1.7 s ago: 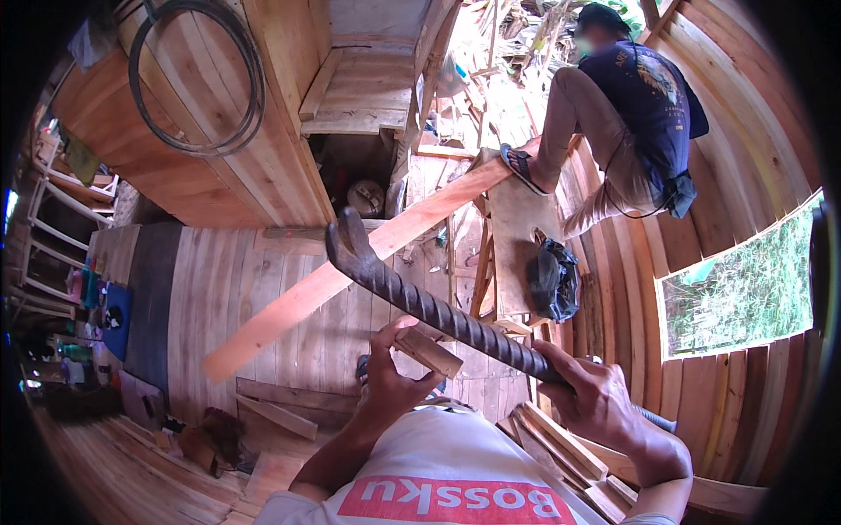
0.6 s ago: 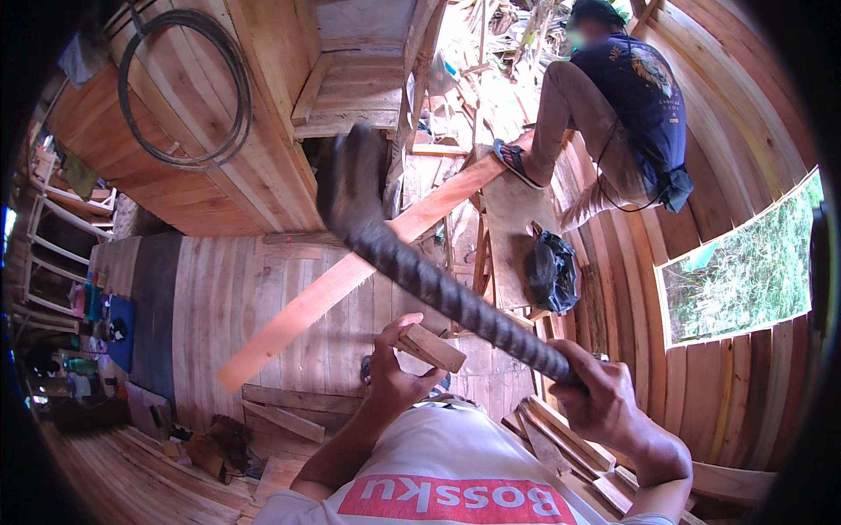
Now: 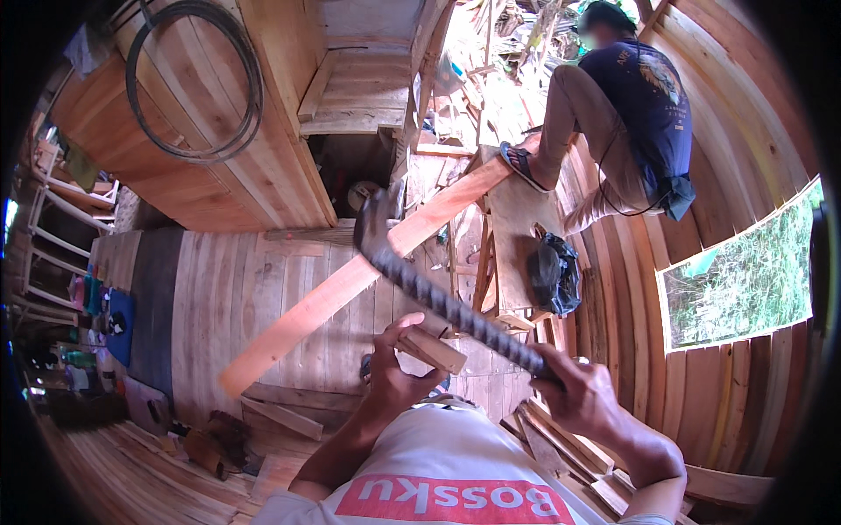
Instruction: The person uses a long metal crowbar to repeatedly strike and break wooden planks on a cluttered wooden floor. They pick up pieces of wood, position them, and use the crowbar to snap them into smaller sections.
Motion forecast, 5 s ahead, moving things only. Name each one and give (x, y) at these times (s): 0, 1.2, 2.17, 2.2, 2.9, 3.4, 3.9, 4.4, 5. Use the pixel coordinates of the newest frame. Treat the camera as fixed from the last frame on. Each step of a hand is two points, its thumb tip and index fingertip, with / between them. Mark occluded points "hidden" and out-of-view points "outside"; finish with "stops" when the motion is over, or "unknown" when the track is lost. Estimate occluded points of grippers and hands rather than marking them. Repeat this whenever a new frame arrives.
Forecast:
ribbed metal crowbar: (489, 335) (517, 301) (525, 323) (522, 322) (525, 359) (521, 377) (508, 380) (502, 387) (475, 391)
pale wooden plank with nails: (432, 349) (427, 346) (461, 363) (462, 364) (410, 322) (364, 323) (354, 332) (358, 345) (367, 384)
left hand: (443, 362)/(408, 322) (436, 362)/(405, 321) (461, 376)/(439, 334) (461, 377)/(439, 334) (423, 347)/(398, 298) (372, 339)/(352, 308) (368, 335)/(365, 314) (378, 347)/(373, 326) (368, 394)/(364, 368)
right hand: (535, 384)/(537, 347) (555, 378)/(555, 340) (575, 389)/(580, 350) (570, 391)/(576, 353) (516, 378)/(518, 380) (498, 385)/(501, 398) (491, 396)/(497, 405) (486, 392)/(491, 399) (463, 377)/(470, 374)

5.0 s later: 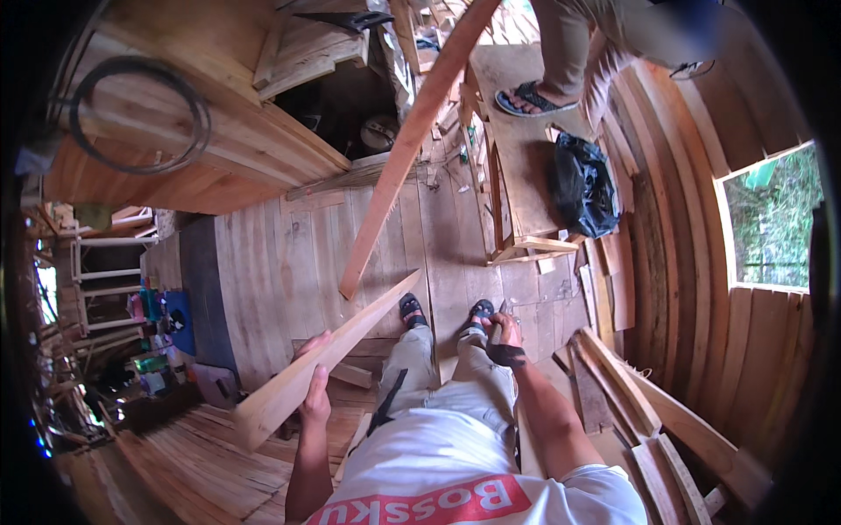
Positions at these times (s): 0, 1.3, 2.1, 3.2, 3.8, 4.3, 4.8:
ribbed metal crowbar: (498, 339) (474, 361) (475, 363) (614, 375) hidden hidden (730, 430)
pale wooden plank with nails: (322, 357) (336, 299) (342, 286) (283, 299) (226, 254) (257, 255) (345, 276)
left hand: (322, 368)/(320, 339) (260, 325)/(264, 290) (265, 303)/(261, 270) (311, 296)/(310, 290) (223, 261)/(224, 246) (254, 282)/(272, 271) (332, 288)/(345, 295)
right hand: (484, 322)/(492, 318) (473, 359)/(478, 352) (487, 341)/(486, 344) (612, 362)/(603, 364) (687, 442)/(682, 405) (640, 475)/(657, 424) (627, 465)/(652, 413)

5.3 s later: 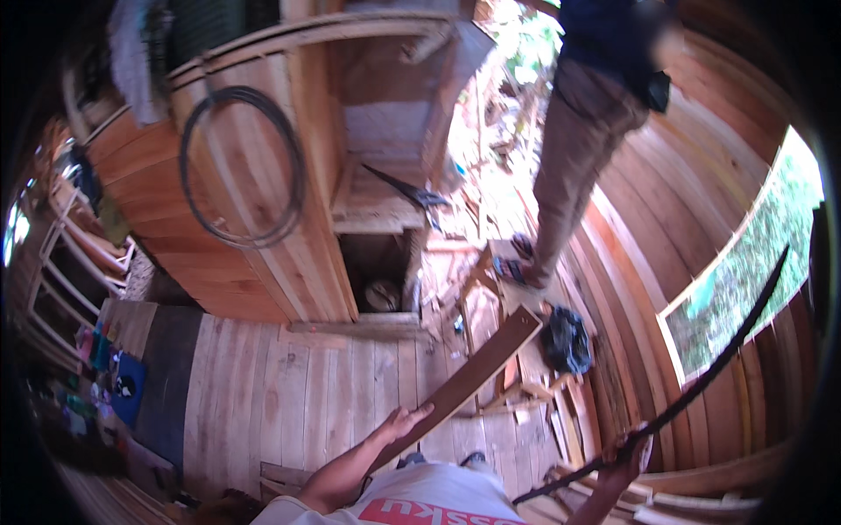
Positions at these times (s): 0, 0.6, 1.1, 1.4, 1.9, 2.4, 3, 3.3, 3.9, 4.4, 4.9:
ribbed metal crowbar: (664, 417) (588, 429) (536, 448) (537, 444) (520, 441) (519, 439) (512, 441) (517, 435) (510, 437) stops
pale wooden plank with nails: (427, 413) (409, 427) (393, 403) (400, 390) (398, 384) (400, 380) (397, 375) stops
left hand: (427, 406)/(418, 422) (431, 416)/(401, 424) (436, 393)/(403, 395) (441, 384)/(411, 385) (433, 381)/(406, 381) (431, 379)/(403, 378) (426, 375)/(399, 375) stops
right hand: (646, 439)/(638, 427) (586, 449)/(573, 459) (538, 459)/(527, 472) (539, 452)/(527, 468) (522, 444)/(514, 464) (519, 449)/(515, 465) (513, 447)/(510, 463) (515, 445)/(512, 458) (512, 441)/(508, 457) (512, 445)/(508, 458) (513, 449)/(508, 464)

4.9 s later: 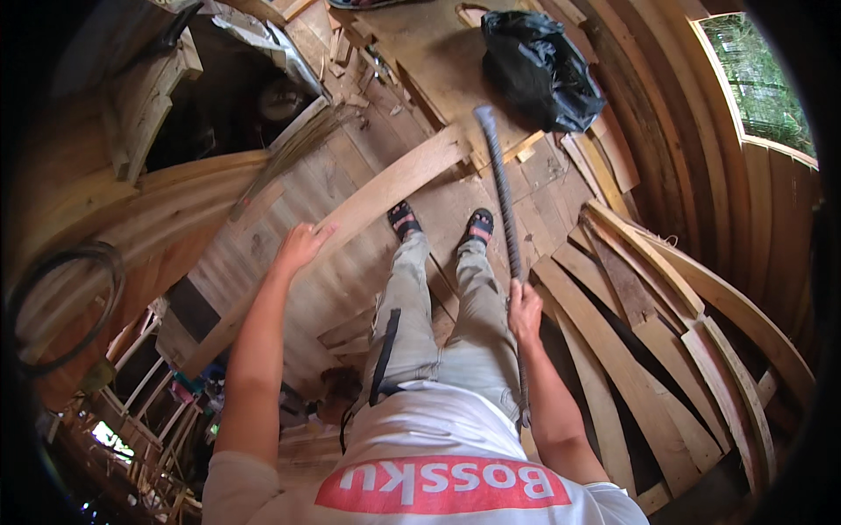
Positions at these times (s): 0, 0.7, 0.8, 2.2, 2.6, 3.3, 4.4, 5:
ribbed metal crowbar: (514, 260) (512, 255) (515, 250) (517, 259) (566, 264) (585, 250) (535, 283) (520, 249)
pale wooden plank with nails: (306, 245) (309, 242) (308, 239) (314, 238) (353, 228) (337, 199) (342, 267) (322, 247)
left hand: (334, 222)/(313, 234) (337, 216)/(313, 227) (338, 220)/(314, 232) (346, 223)/(324, 232) (345, 214)/(358, 234) (324, 247)/(343, 275) (358, 243)/(344, 259) (347, 218)/(330, 232)
right hand: (513, 278)/(514, 294) (512, 282)/(514, 296) (510, 285)/(512, 295) (519, 286)/(521, 305) (543, 290)/(550, 311) (556, 282)/(557, 303) (541, 306)/(538, 323) (524, 272)/(530, 284)

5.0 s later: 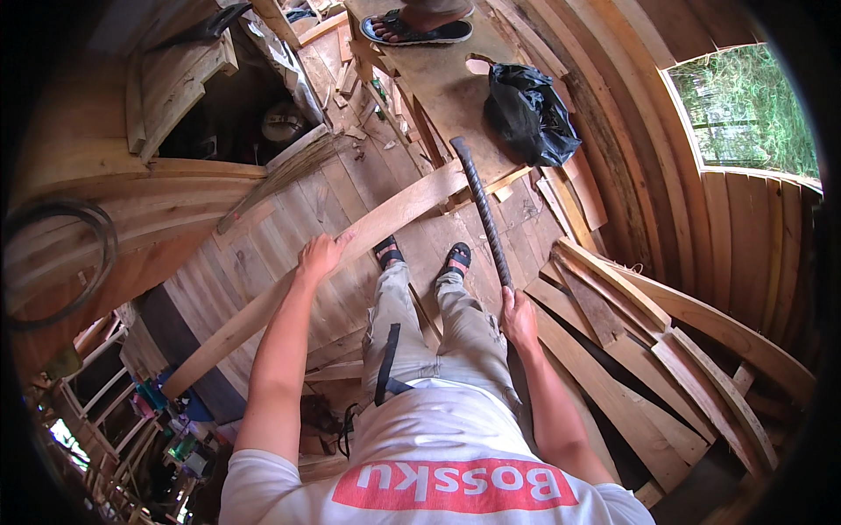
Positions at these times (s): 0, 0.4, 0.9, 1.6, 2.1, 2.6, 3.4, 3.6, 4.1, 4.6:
pale wooden plank with nails: (322, 260) (314, 251) (313, 250) (314, 249) (312, 246) (310, 246) (314, 240) stops
left hand: (351, 234)/(329, 248) (347, 226)/(322, 240) (347, 224)/(322, 238) (347, 224)/(321, 235) (344, 219)/(317, 232) (340, 218)/(312, 230) (345, 218)/(318, 232) stops

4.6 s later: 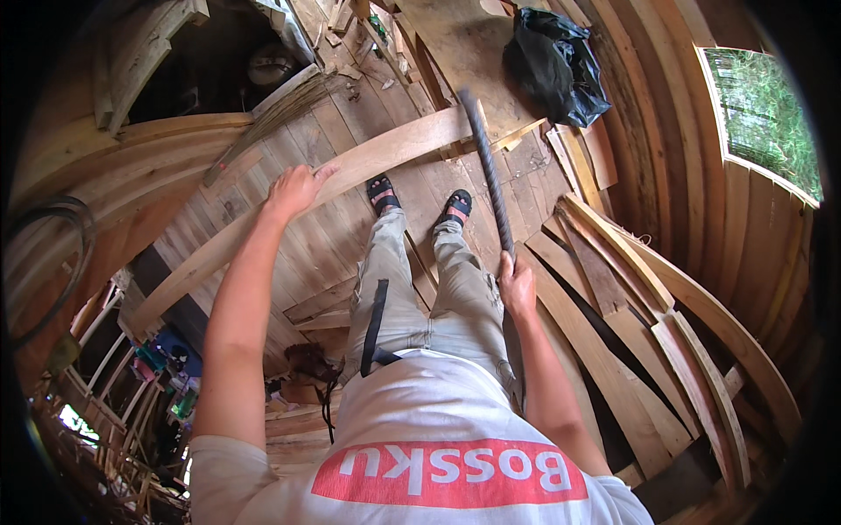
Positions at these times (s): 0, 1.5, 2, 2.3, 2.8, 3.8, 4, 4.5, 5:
ribbed metal crowbar: (506, 239) (521, 226) (541, 217) (521, 246) (551, 246) (653, 210) (630, 154) (532, 118) (513, 144)
pale wooden plank with nails: (297, 194) (300, 194) (302, 193) (306, 199) (333, 170) (443, 214) (439, 243) (386, 283) (414, 323)
left hand: (334, 167)/(306, 181) (337, 169)/(311, 181) (334, 166)/(309, 180) (336, 176)/(316, 192) (317, 159)/(337, 177) (435, 193)/(456, 182) (410, 193)/(432, 169) (325, 243)/(330, 201) (420, 298)/(412, 255)
right hand: (506, 255)/(509, 270) (516, 253)/(515, 275) (536, 255)/(529, 280) (520, 275)/(519, 298) (528, 282)/(528, 288) (547, 291)/(539, 283) (514, 245)/(505, 236) (444, 212)/(448, 213) (429, 233)/(444, 237)

